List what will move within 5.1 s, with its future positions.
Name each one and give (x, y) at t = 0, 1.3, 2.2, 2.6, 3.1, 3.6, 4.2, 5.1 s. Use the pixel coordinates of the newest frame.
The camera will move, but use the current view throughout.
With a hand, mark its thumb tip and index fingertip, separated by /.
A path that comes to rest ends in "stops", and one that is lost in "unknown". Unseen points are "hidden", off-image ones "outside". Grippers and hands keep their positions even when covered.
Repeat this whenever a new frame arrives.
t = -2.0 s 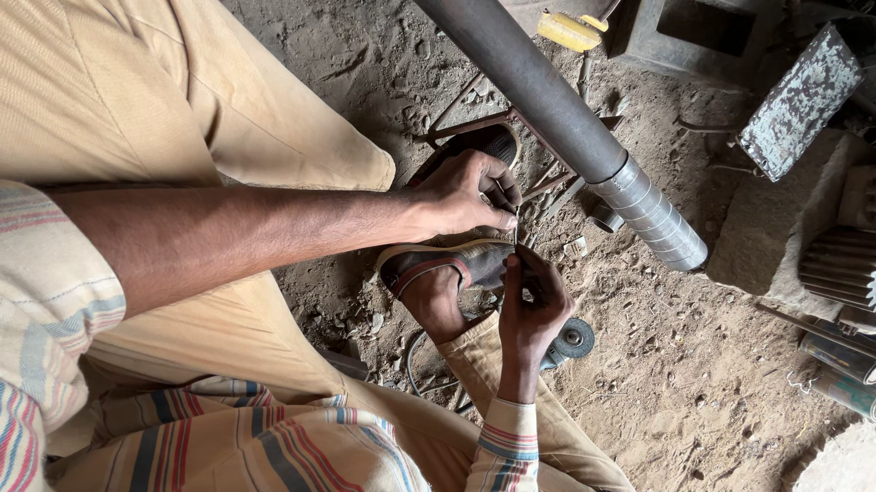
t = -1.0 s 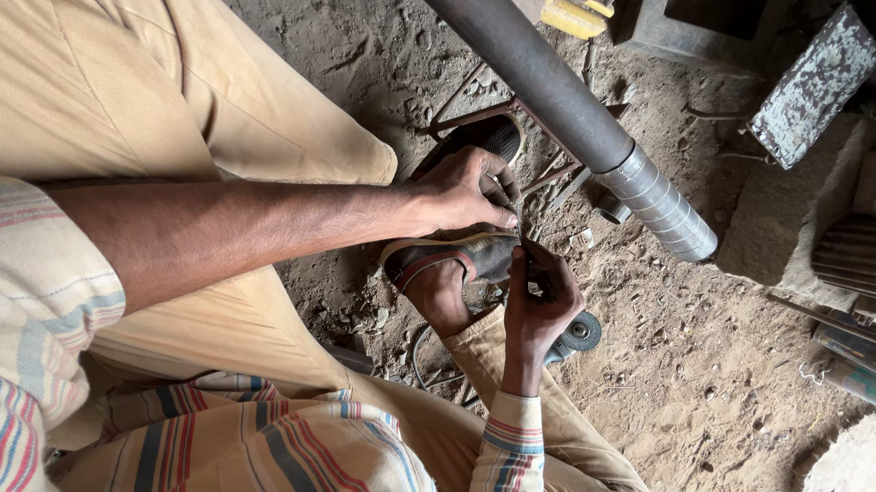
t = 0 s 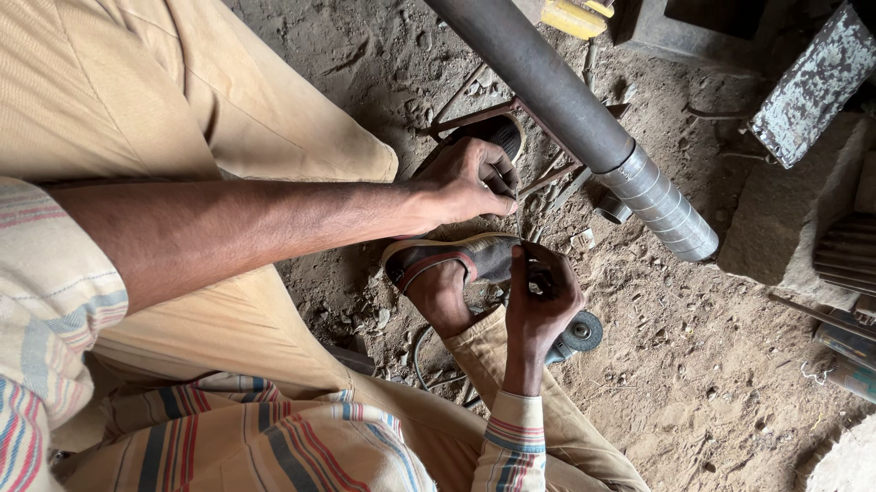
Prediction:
short thin metal wire: (521, 223) (563, 164) (544, 150) (548, 150) (545, 143) (542, 141) (541, 141) (532, 182)
left hand: (508, 212)/(503, 166) (483, 182)/(472, 110) (523, 119)/(523, 74) (522, 124)/(526, 80) (523, 126)/(524, 69) (525, 141)/(499, 77) (519, 140)/(502, 79) (524, 135)/(518, 121)
right hand: (517, 250)/(527, 244) (578, 196)/(597, 197) (545, 191)/(534, 192) (552, 187)/(544, 187) (546, 167)/(531, 167) (542, 159)/(527, 151) (539, 162)/(528, 155) (488, 185)/(484, 182)

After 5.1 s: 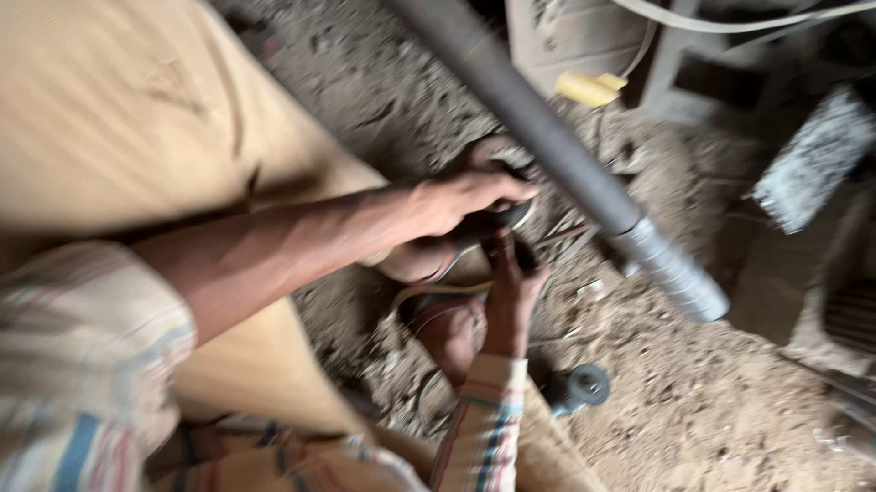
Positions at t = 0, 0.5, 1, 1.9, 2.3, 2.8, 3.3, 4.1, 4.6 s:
short thin metal wire: (544, 238) (538, 259) (521, 258) (520, 244) (519, 247) (519, 244) (535, 241) (618, 301) (663, 291)
left hand: (538, 194)/(532, 179) (522, 224)/(519, 201) (511, 255)/(515, 200) (513, 256)/(510, 200) (507, 257)/(507, 205) (508, 264)/(509, 216) (510, 257)/(518, 223) (562, 281)/(571, 238) (551, 280)/(566, 253)
right hand: (501, 236)/(497, 232) (534, 283)/(535, 278) (520, 278)/(524, 273) (516, 274)/(521, 269) (513, 274)/(525, 266) (515, 273)/(523, 268) (543, 275)/(543, 269) (623, 339)/(614, 336) (665, 338)/(657, 333)

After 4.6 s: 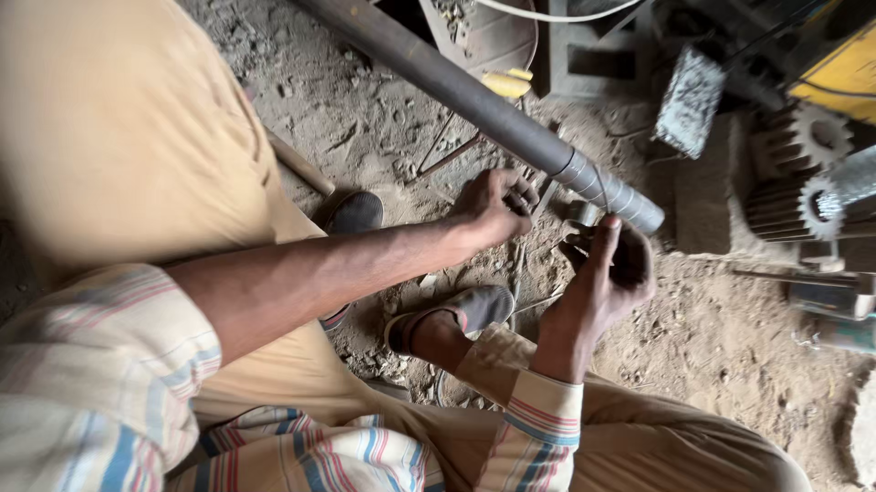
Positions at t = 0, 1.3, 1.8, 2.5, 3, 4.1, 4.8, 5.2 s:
short thin metal wire: (601, 189) (565, 216) (554, 215) (539, 214) (538, 211) (537, 212) (534, 211) (545, 222)
left hand: (522, 229)/(527, 206) (535, 227)/(536, 220) (534, 225)/(528, 206) (533, 228)/(527, 206) (533, 228)/(527, 203) (531, 225)/(508, 191) (536, 228)/(537, 216) (523, 228)/(517, 220)
right hand: (614, 221)/(609, 224) (574, 240)/(571, 243) (565, 237)/(578, 247) (553, 238)/(577, 257) (547, 233)/(545, 239) (546, 236)/(547, 245) (549, 233)/(540, 236) (553, 240)/(538, 243)

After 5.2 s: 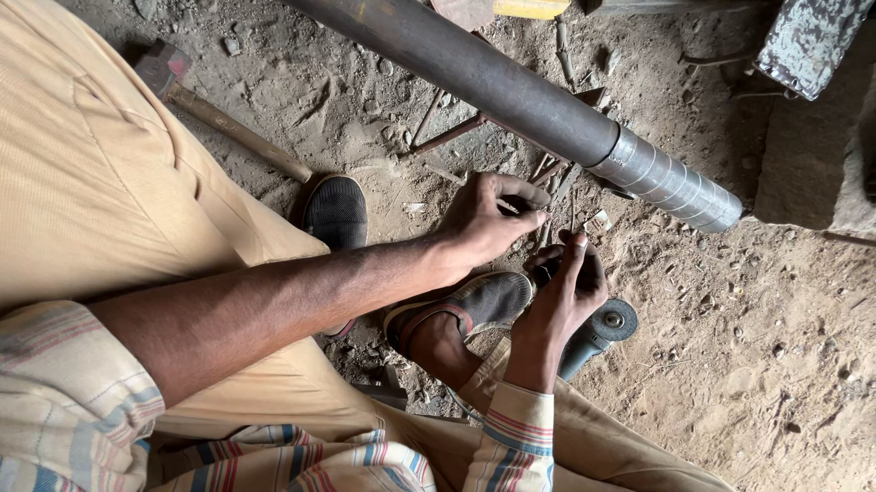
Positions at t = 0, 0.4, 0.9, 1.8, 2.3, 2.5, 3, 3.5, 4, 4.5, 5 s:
short thin metal wire: (572, 210) (554, 221) (559, 215) (566, 205) (565, 201) (576, 195) (591, 206) (567, 198) (562, 200) stops
left hand: (542, 218)/(535, 206) (531, 212)/(525, 196) (530, 206)/(530, 204) (546, 204)/(539, 189) (559, 222)/(556, 215) (566, 227)/(555, 217) (542, 191)/(536, 187) (492, 141)/(468, 133) (472, 131)/(452, 128) (470, 134)/(464, 142) (468, 135)/(450, 132)
right hand: (579, 239)/(562, 236) (568, 239)/(578, 220) (571, 238)/(578, 227) (582, 239)/(570, 232) (576, 237)/(559, 231) (579, 237)/(553, 234) (598, 241)/(572, 242) (579, 233)/(558, 234) stops

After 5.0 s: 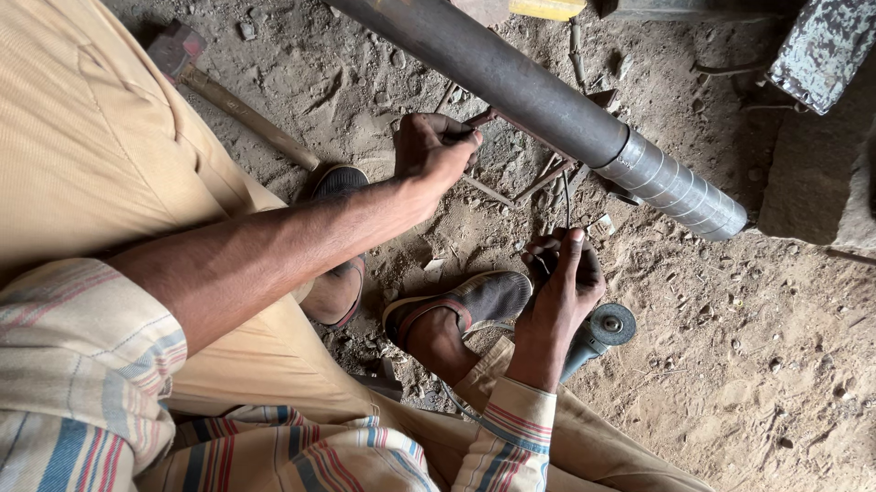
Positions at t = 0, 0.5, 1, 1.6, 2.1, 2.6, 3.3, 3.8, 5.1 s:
short thin metal wire: (567, 201) (566, 200) (579, 200) (571, 189) (573, 181) (566, 175) (563, 175) (554, 166) (553, 149)
left hand: (478, 133)/(460, 129) (472, 131)/(465, 136) (486, 150)/(474, 153) (513, 198)/(506, 193) (525, 203)/(508, 181) (505, 185)/(487, 163) (531, 133)/(518, 134) (533, 94)/(523, 101) (538, 113)/(532, 118)
right hand: (577, 237)/(558, 236) (580, 236)/(559, 235) (577, 232)/(567, 240) (566, 220)/(555, 224) (591, 212)/(573, 217) (578, 202)/(561, 208) (565, 210)/(553, 206) (560, 199)/(546, 200) (568, 174)/(551, 162)

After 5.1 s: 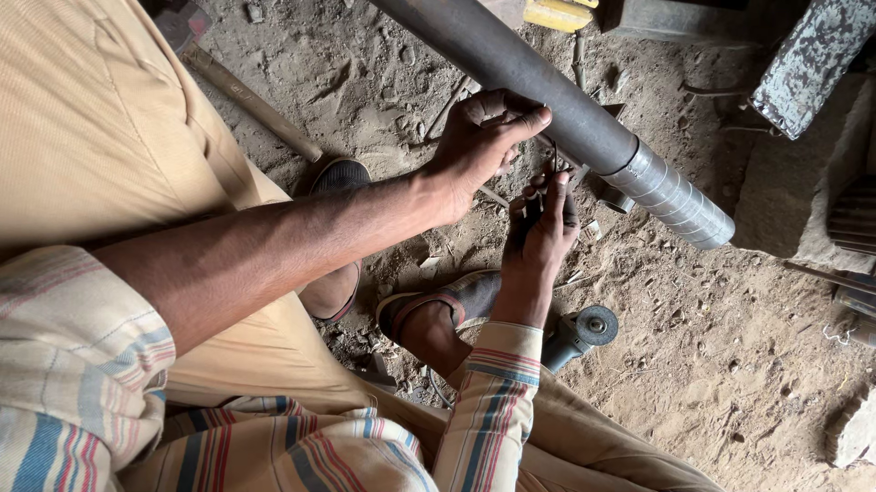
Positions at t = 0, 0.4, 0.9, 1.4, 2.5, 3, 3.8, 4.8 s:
left hand: (547, 121)/(538, 124) (540, 114)/(524, 125) (547, 123)/(533, 124) (549, 125)/(539, 123) (545, 126)/(532, 125) (539, 127)/(529, 128) (548, 152)/(531, 137) (527, 164)/(502, 139)
right hand: (567, 180)/(551, 168) (567, 181)/(551, 166) (555, 181)/(541, 169) (551, 182)/(539, 168) (559, 179)/(542, 171) (566, 182)/(548, 175) (567, 182)/(546, 170) (550, 192)/(555, 198)

